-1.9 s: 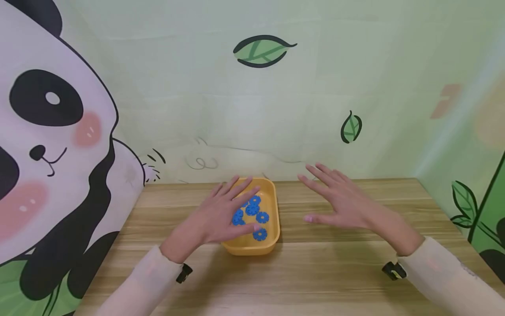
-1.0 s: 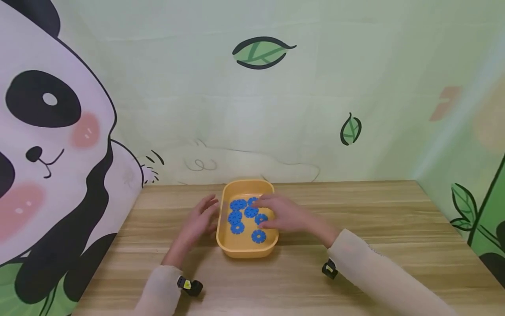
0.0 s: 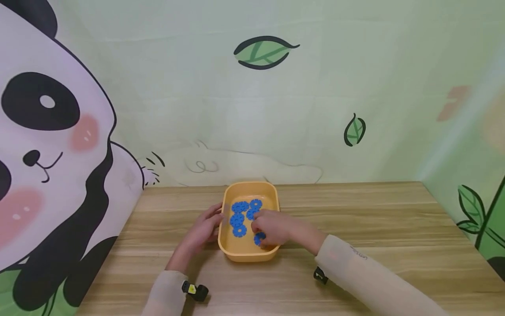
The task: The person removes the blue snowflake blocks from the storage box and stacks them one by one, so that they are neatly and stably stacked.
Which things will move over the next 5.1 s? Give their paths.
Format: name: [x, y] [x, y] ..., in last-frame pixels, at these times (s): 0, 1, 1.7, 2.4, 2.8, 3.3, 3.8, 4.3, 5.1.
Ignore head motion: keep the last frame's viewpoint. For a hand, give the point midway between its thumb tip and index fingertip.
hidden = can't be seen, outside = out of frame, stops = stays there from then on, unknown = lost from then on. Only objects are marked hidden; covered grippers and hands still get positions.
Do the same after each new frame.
blue snowflake block: [260, 239] [259, 239] [258, 236] [272, 211] [294, 203] [301, 210] [300, 217] stops
right hand: [255, 234] [256, 234] [254, 232] [264, 210] [284, 201] [293, 207] [292, 213] [292, 214] [287, 205]

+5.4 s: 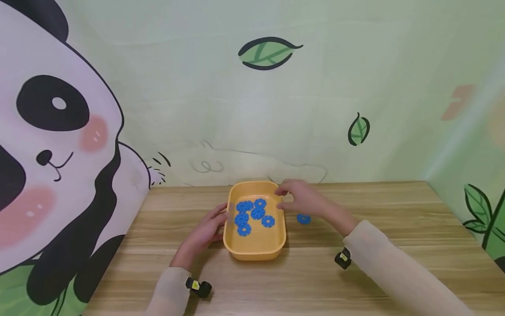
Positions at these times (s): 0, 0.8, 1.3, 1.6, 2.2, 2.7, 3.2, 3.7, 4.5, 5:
blue snowflake block: [241, 219] [241, 219] [241, 222] [241, 222] [242, 222] [242, 222] [241, 222] [249, 216] [298, 203] [305, 213]
right hand: [271, 198] [237, 214] [237, 217] [237, 216] [237, 217] [237, 219] [237, 218] [243, 213] [288, 201] [296, 209]

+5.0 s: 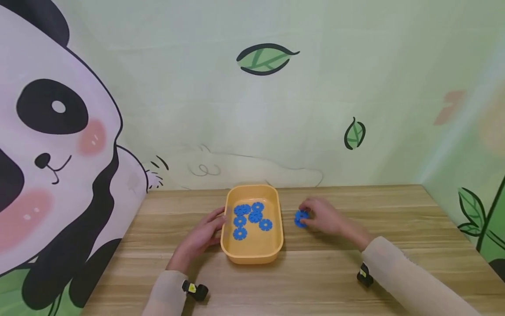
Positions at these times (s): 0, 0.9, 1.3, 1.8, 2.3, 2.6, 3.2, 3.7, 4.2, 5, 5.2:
right hand: [293, 212] [293, 216] [293, 216] [290, 212] [256, 209] [238, 216] [232, 222] [234, 227] stops

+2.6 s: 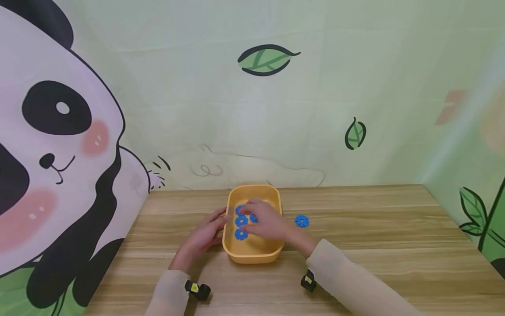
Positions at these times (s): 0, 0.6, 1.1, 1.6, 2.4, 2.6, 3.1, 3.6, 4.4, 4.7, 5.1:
blue snowflake block: [241, 233] [241, 233] [241, 233] [241, 233] [241, 234] [241, 234] [240, 234] [242, 229] [264, 210] [272, 207] [292, 206]
right hand: [239, 216] [234, 222] [236, 227] [236, 227] [237, 228] [237, 230] [236, 230] [236, 225] [257, 208] [265, 205] [282, 203]

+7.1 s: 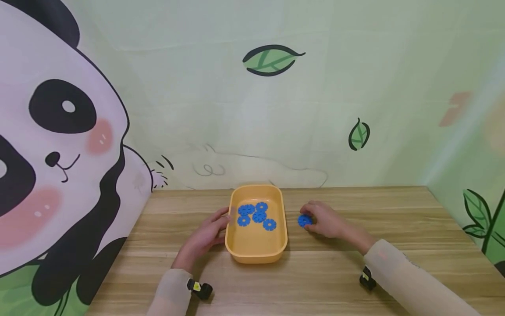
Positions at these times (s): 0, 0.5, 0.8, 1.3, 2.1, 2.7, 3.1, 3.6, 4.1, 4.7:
right hand: [296, 216] [296, 216] [294, 213] [269, 199] [252, 208] stops

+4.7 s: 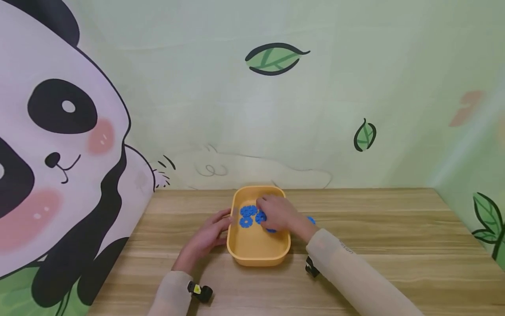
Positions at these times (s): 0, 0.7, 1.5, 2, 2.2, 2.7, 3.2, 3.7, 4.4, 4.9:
blue snowflake block: [261, 217] [262, 217] [261, 217] [262, 216] [261, 213] [264, 207] [274, 203] [305, 209] [309, 220] [309, 221]
right hand: [257, 211] [257, 212] [257, 213] [257, 213] [255, 210] [255, 205] [267, 201] [296, 206] [300, 214] [299, 215]

